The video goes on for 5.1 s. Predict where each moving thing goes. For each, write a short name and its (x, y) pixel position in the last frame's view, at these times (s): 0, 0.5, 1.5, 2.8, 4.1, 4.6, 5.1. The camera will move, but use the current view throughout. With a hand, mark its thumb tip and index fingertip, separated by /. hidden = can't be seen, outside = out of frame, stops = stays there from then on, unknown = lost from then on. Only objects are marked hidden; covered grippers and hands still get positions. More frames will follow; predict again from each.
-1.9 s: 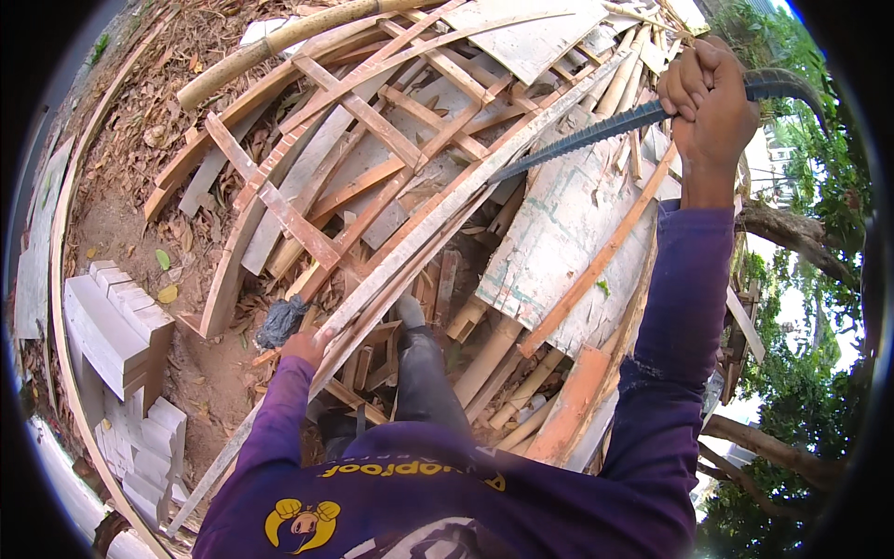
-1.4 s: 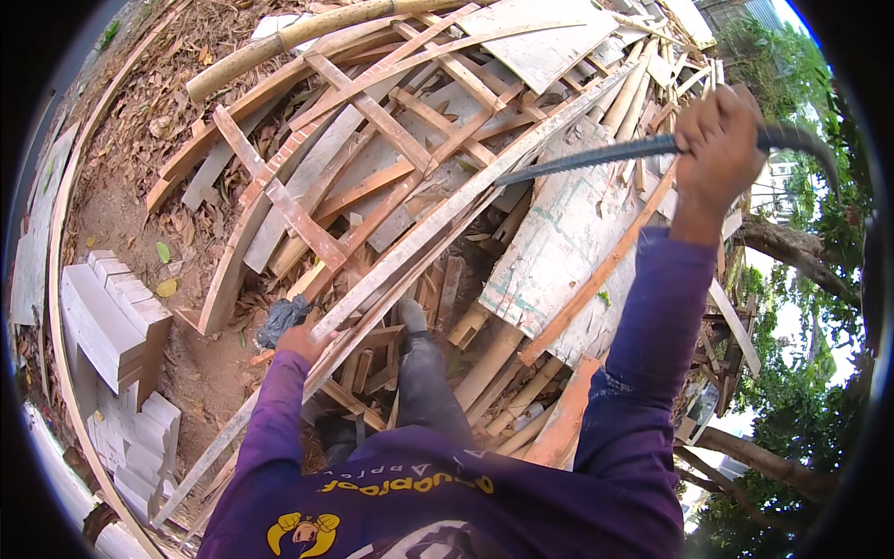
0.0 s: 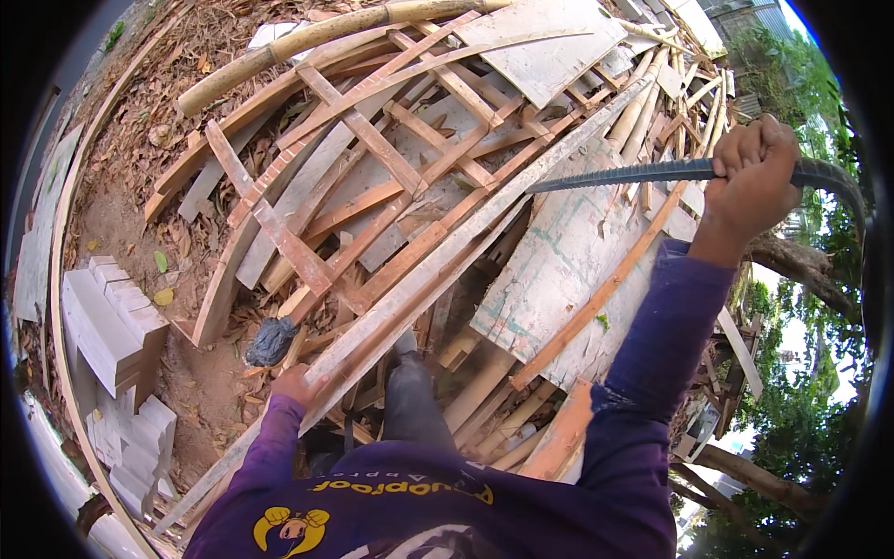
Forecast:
blue rebar crowbar: (684, 170) outside (684, 236) (705, 229) (700, 186) (687, 166) (671, 193)
left hand: (321, 377)/(302, 371) (331, 381)/(312, 377) (317, 372)/(299, 368) (346, 395)/(321, 386) (325, 382)/(305, 380) (325, 383)/(305, 380) (335, 393)/(314, 385)
right hand: (759, 108)/(759, 139) outside (776, 238)/(766, 266) (814, 218)/(804, 252) (814, 185)/(806, 212) (785, 136)/(782, 164) outside

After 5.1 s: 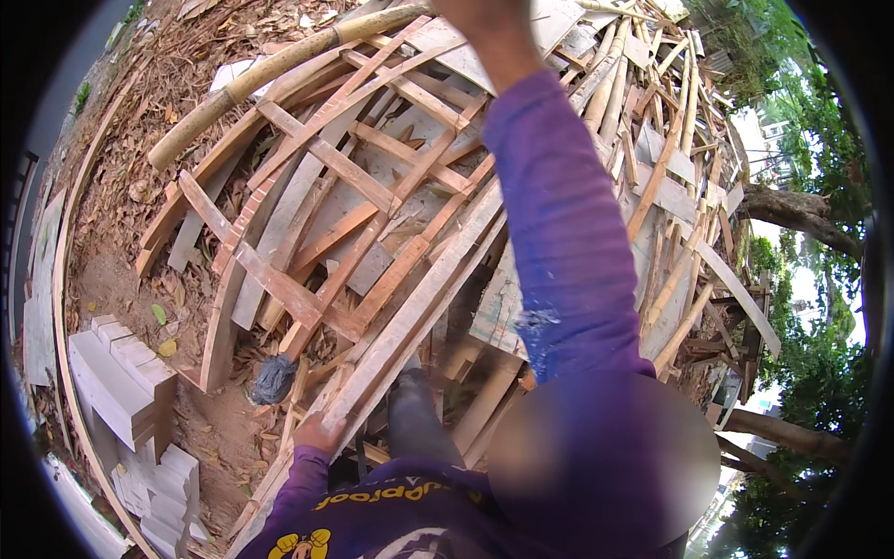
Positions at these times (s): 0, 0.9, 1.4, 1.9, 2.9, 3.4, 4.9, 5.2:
blue rebar crowbar: (642, 166) (629, 201) (578, 188) (574, 251) (519, 491) (492, 509) (482, 549) (531, 481)
long whitish nailed-together wooden planks: (391, 340) (359, 325) (352, 381) (294, 485) (349, 399) (339, 398) (330, 389) (333, 387)
left hand: (338, 424)/(318, 418) (313, 404)/(296, 402) (341, 419)/(320, 405) (294, 515)/(278, 499) (331, 446)/(309, 430) (327, 446)/(304, 430) (314, 437)/(294, 422) (314, 435)/(293, 420)
right hand: outside (769, 218)/(761, 239) (709, 127)/(703, 139) unknown

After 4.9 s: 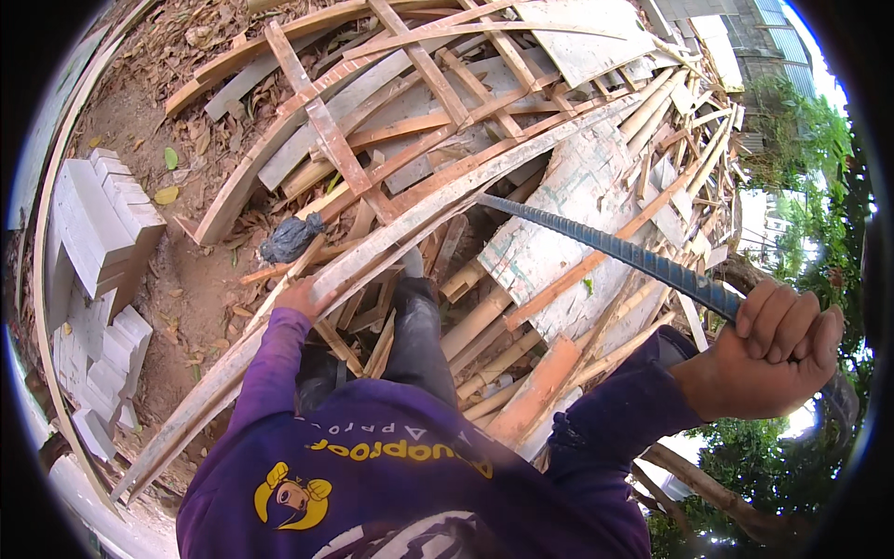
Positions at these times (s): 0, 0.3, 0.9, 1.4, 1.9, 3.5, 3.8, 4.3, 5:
blue rebar crowbar: (657, 266) (669, 235) (658, 232) (639, 198) (610, 259) (675, 200) (676, 197) (670, 174) (654, 223)
right hand: (818, 312)/(789, 353) (814, 266)/(790, 300) (807, 255)/(786, 293) (777, 179)/(759, 217) (746, 326)/(723, 350) (832, 221)/(818, 260) (827, 216)/(815, 251) (789, 167)/(777, 198) (834, 286)/(814, 317)

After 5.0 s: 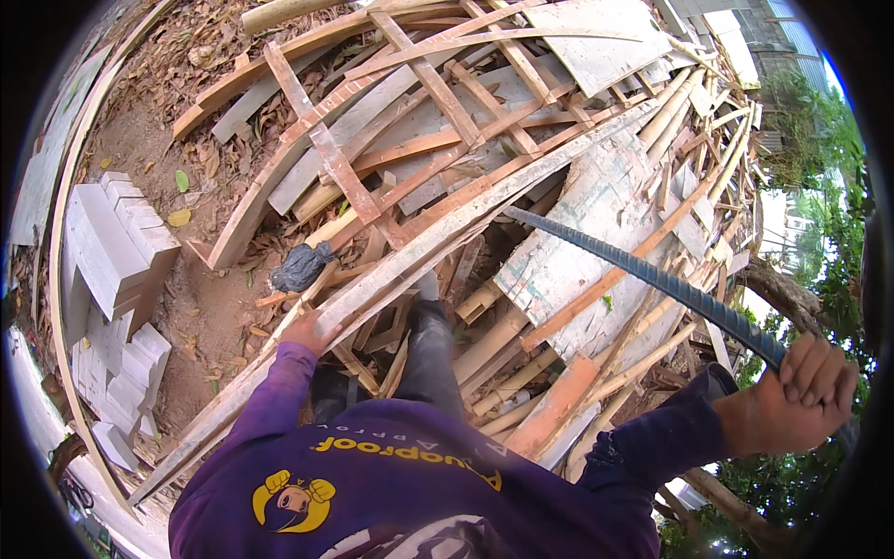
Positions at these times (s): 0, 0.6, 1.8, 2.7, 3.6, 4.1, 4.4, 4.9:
blue rebar crowbar: (670, 285) (683, 217) (654, 261) (589, 147) (663, 226) (696, 229) (707, 270) (722, 224)
long whitish nailed-together wooden planks: (379, 281) (389, 278) (384, 277) (394, 290) (381, 264) (384, 267) (383, 277) (394, 270)
left hand: (340, 329)/(318, 313) (345, 324)/(321, 310) (340, 322)/(318, 305) (347, 342)/(324, 325) (319, 322)/(303, 307) (330, 322)/(311, 306) (336, 328)/(315, 311) (336, 328)/(314, 312)
right hand: (848, 377)/(820, 409) (818, 209)/(801, 241) (791, 317)/(767, 344) outside/(617, 2) (792, 242)/(773, 275) (785, 196)/(772, 219) (849, 304)/(824, 335) (849, 234)/(830, 275)

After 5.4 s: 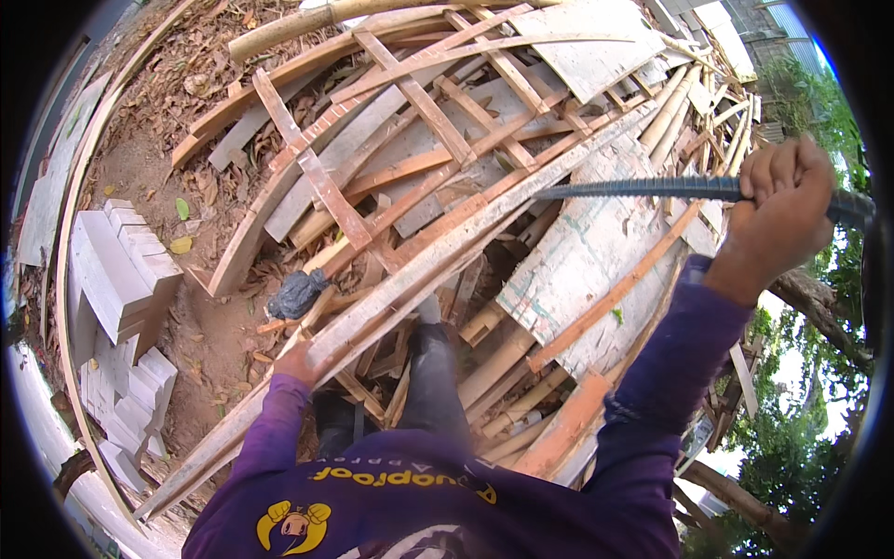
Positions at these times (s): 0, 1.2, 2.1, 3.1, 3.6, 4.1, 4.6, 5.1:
blue rebar crowbar: (691, 186) (638, 151) (681, 268) (687, 244) (679, 285) (593, 118) (675, 234) hidden
long whitish nailed-together wooden planks: (387, 298) (407, 306) (383, 300) (390, 313) (388, 312) (394, 314) (394, 305) (395, 324)
left hand: (331, 358)/(308, 341) (341, 376)/(319, 359) (332, 351)/(315, 337) (341, 368)/(318, 348) (342, 359)/(321, 338) (344, 365)/(323, 346) (341, 359)/(319, 342) (347, 376)/(325, 358)
right hand: (804, 139)/(795, 169) (710, 55)/(693, 75) (787, 294)/(773, 318) (788, 216)/(779, 242) (777, 313)/(762, 337) outside/(599, 11) (796, 241)/(782, 269) outside

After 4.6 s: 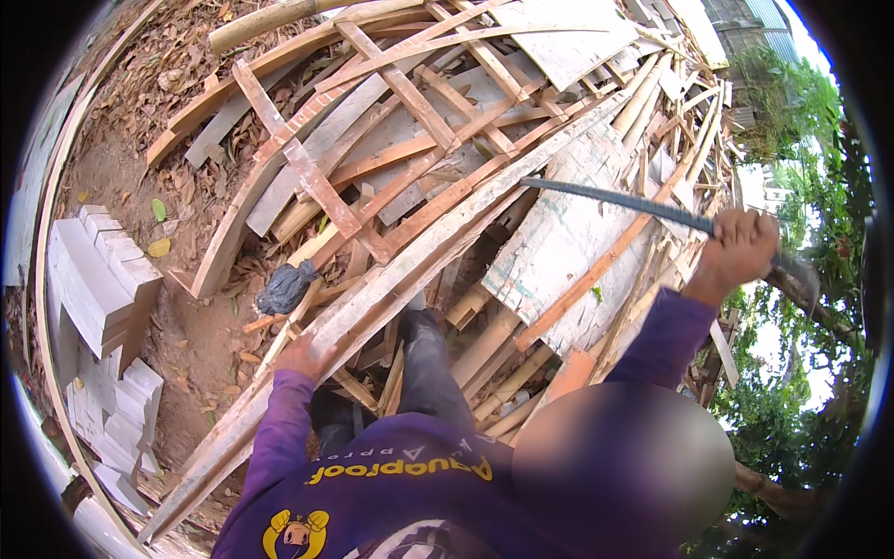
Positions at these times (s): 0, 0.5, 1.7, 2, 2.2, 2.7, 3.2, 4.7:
blue rebar crowbar: (659, 210) hidden (611, 243) (604, 283) (597, 312) (555, 278) (467, 271) (414, 309)
long whitish nailed-together wooden planks: (381, 291) (383, 310) (339, 310) (341, 320) (336, 320) (335, 321) (333, 324) (330, 327)
left hand: (334, 350)/(309, 335) (340, 367)/(315, 350) (320, 345)/(298, 333) (330, 341)/(305, 330) (327, 341)/(302, 328) (328, 341)/(304, 330) (325, 341)/(301, 327) (318, 334)/(287, 322)
right hand: (767, 214)/(757, 238) outside (802, 322)/(780, 362) unknown

